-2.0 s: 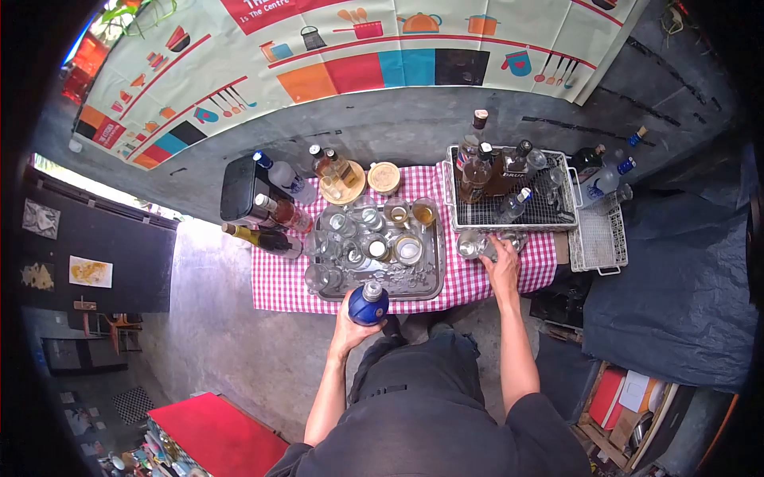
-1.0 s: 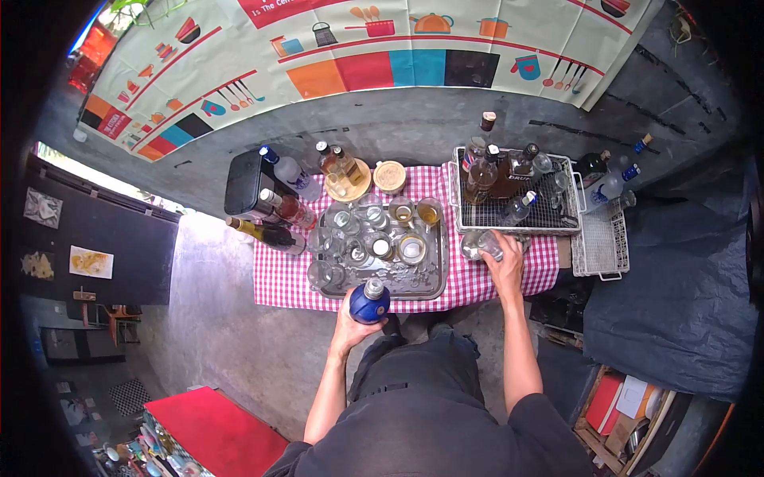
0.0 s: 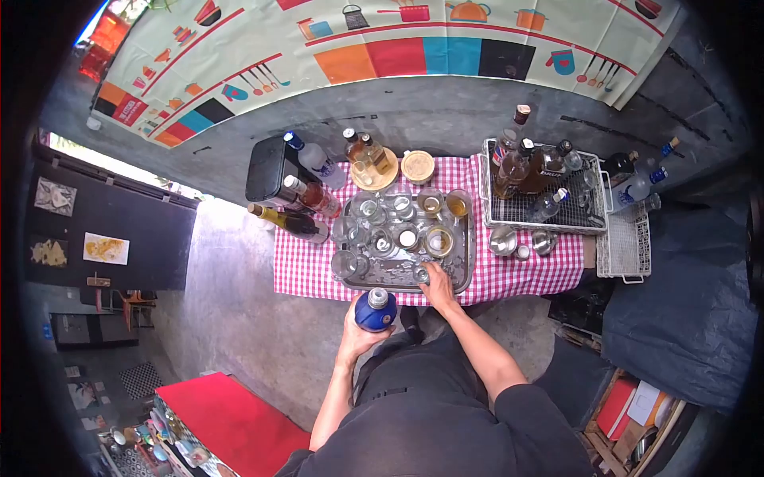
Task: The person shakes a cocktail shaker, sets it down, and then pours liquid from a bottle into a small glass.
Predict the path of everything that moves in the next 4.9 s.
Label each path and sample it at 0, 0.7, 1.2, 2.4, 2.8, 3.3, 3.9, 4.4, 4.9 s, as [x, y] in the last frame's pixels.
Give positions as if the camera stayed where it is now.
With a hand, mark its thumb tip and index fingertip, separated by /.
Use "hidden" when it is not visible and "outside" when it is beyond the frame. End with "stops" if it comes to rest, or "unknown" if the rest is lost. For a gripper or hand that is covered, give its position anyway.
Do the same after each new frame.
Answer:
blue liquor bottle: [375, 311] [397, 300] [413, 297] [417, 322] [405, 326] [402, 327] [414, 327] [439, 320] [482, 275]
wide silver bottle cap: [523, 253] [523, 253] [523, 253] [442, 329] [433, 331] [407, 341] [432, 342] [483, 294] [520, 254]
left hand: [394, 329]/[373, 295] [415, 321]/[398, 284] [430, 318]/[417, 279] [412, 345]/[425, 308] [400, 349]/[414, 311] [397, 349]/[407, 311] [409, 350]/[421, 311] [433, 344]/[445, 301] [481, 308]/[486, 255]
right hand: [420, 285]/[423, 263] [514, 263]/[530, 251] [516, 258]/[527, 245] [436, 343]/[436, 311] [409, 334]/[446, 318] [406, 341]/[437, 314] [433, 350]/[449, 315] unknown

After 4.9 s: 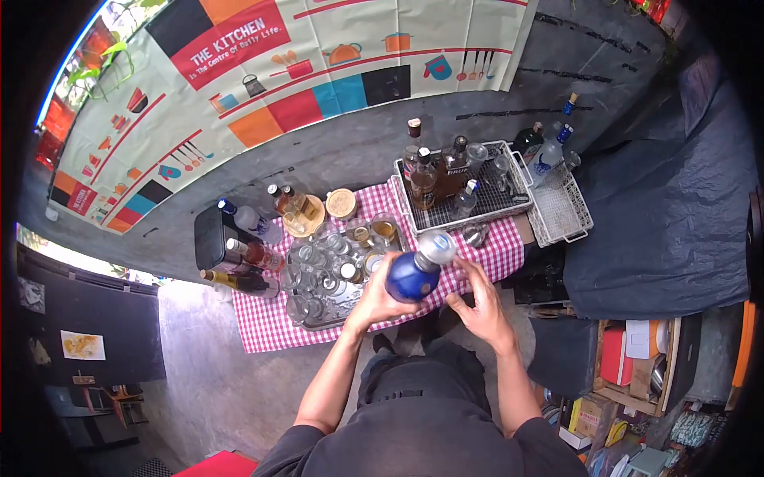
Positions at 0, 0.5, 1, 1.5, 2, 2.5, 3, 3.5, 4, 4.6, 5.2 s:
blue liquor bottle: [411, 277] [442, 206] [430, 192] [437, 189] [441, 202] [443, 203] [443, 206] [443, 204] stops
wide silver bottle cap: [438, 247] [440, 160] [411, 163] [429, 174] [437, 190] [443, 193] [445, 195] [445, 192] [441, 188] [445, 182] [445, 182]
left hand: [420, 305]/[409, 258] [468, 234]/[455, 182] [455, 202]/[436, 160] [451, 202]/[438, 176] [448, 218]/[437, 185] [448, 217]/[439, 183] [450, 219]/[439, 184] [451, 219]/[442, 183] [450, 217]/[437, 181] [434, 210]/[417, 188] [267, 250]/[259, 250]
right hand: [443, 297]/[460, 256] [437, 253]/[447, 221] [439, 227]/[455, 190] [482, 258]/[486, 246] [487, 272]/[491, 263] [485, 275]/[487, 267] [482, 273]/[484, 266] [479, 271]/[482, 264] [478, 273]/[480, 264] [468, 277]/[470, 268] [461, 293]/[465, 289]

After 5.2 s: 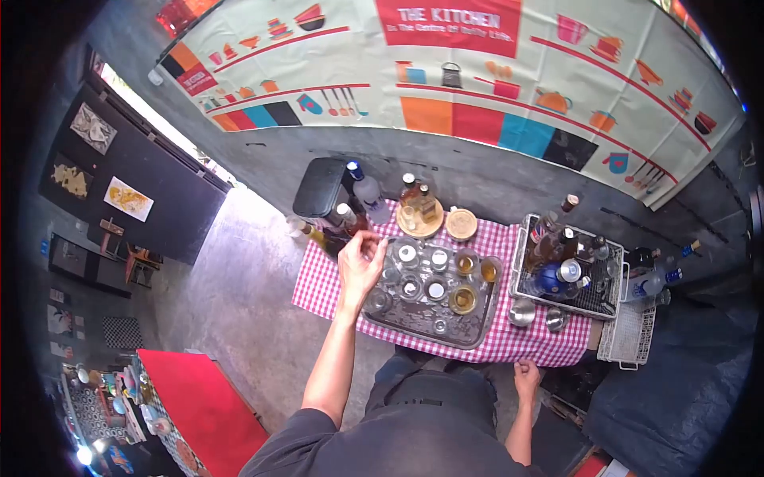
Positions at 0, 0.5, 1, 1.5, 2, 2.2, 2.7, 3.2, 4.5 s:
frosted vodka bottle with blue neck: [369, 194] [369, 194] [370, 194] [372, 195] [373, 195] [373, 196] [372, 195] [354, 163] [475, 350]
small blue bottle stopper: [352, 167] [353, 166] [355, 166] [354, 169] [365, 165] [365, 166] [363, 166] [331, 124] [471, 319]
left hand: [385, 243]/[376, 238] [368, 167]/[351, 147] [357, 184]/[361, 172] [359, 191]/[368, 175] [371, 186]/[375, 180] [376, 188]/[374, 184] [380, 186]/[370, 186] [355, 145]/[349, 146] [488, 413]/[506, 329]
right hand: [516, 363]/[521, 361] [491, 386]/[497, 386] [491, 396]/[495, 396] [475, 412]/[478, 411] [460, 419]/[461, 419] [461, 416]/[463, 416] [456, 419]/[458, 420] [459, 416]/[461, 416] [465, 381]/[489, 345]

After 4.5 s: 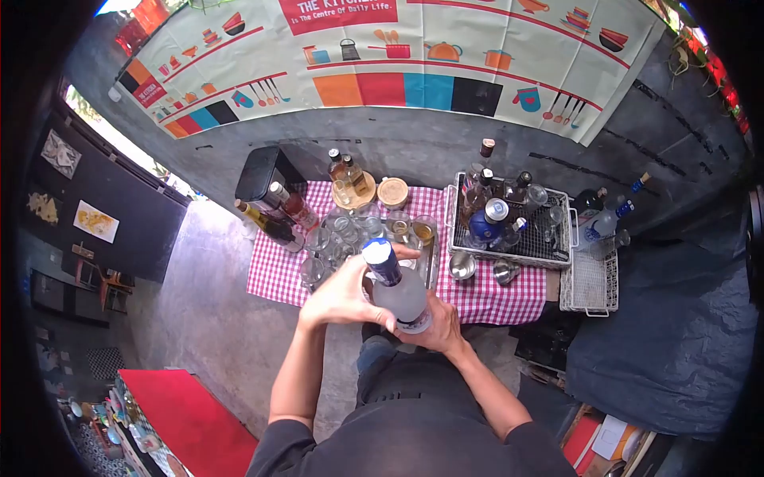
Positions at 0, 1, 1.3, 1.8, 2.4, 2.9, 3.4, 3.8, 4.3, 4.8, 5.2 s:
frosted vodka bottle with blue neck: [402, 296] [422, 315] [428, 322] [429, 315] [429, 315] [427, 315] [428, 316] [428, 316] [422, 312] [396, 313] [362, 317]
small blue bottle stopper: [377, 252] [459, 298] [467, 314] [468, 303] [467, 302] [471, 298] [470, 300] [470, 303] [493, 290] [483, 286] [483, 276]
left hand: [397, 338]/[410, 254] [429, 333]/[421, 297] [429, 342]/[434, 305] [431, 335]/[436, 300] [431, 335]/[434, 301] [430, 335]/[431, 300] [431, 337]/[431, 301] [431, 337]/[430, 302] [432, 333]/[426, 298] [415, 331]/[399, 297] [386, 333]/[365, 308]
right hand: [398, 330]/[415, 289] [434, 298]/[456, 292] [444, 318]/[463, 307] [460, 318]/[461, 295] [465, 318]/[467, 295] [463, 311]/[470, 289] [467, 319]/[466, 295] [475, 312]/[467, 299] [488, 298]/[493, 276] [478, 290]/[485, 279] [480, 280]/[486, 266]

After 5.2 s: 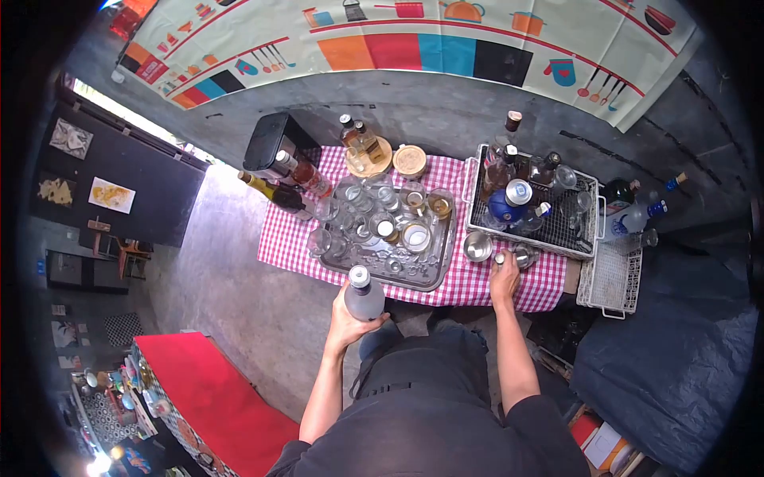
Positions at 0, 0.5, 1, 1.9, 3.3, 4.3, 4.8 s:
clear shot glass: [395, 267] [395, 267] [392, 267] [462, 266] [471, 260] stops
frosted vodka bottle with blue neck: [364, 298] [340, 293] [329, 296] [397, 279] [406, 279] stops
left hand: [388, 317]/[367, 288] [361, 312]/[345, 282] [346, 314]/[331, 282] [392, 303]/[391, 266] stops
right hand: [496, 263]/[504, 249] [442, 307]/[450, 294] [389, 276]/[398, 254] [452, 276]/[463, 250] [465, 271]/[470, 244] stops

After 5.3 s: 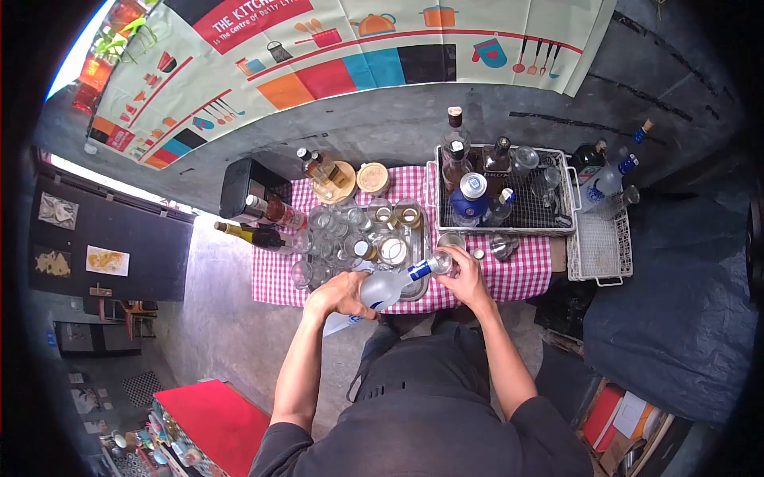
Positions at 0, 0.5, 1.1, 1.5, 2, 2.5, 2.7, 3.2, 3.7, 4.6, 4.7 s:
clear shot glass: [442, 264] [441, 264] [442, 264] [442, 264] [444, 262] [466, 255] [476, 252] [474, 249] [472, 248] [464, 246] [464, 246]
frosted vodka bottle with blue neck: [381, 290] [381, 292] [381, 290] [380, 290] [385, 289] [389, 286] [383, 292] [370, 303] stops
left hand: [371, 317]/[369, 285] [371, 317]/[370, 285] [372, 317]/[370, 287] [372, 317]/[370, 285] [379, 315]/[380, 281] [400, 306]/[390, 275] [401, 309]/[387, 280] [389, 321]/[372, 291] stops

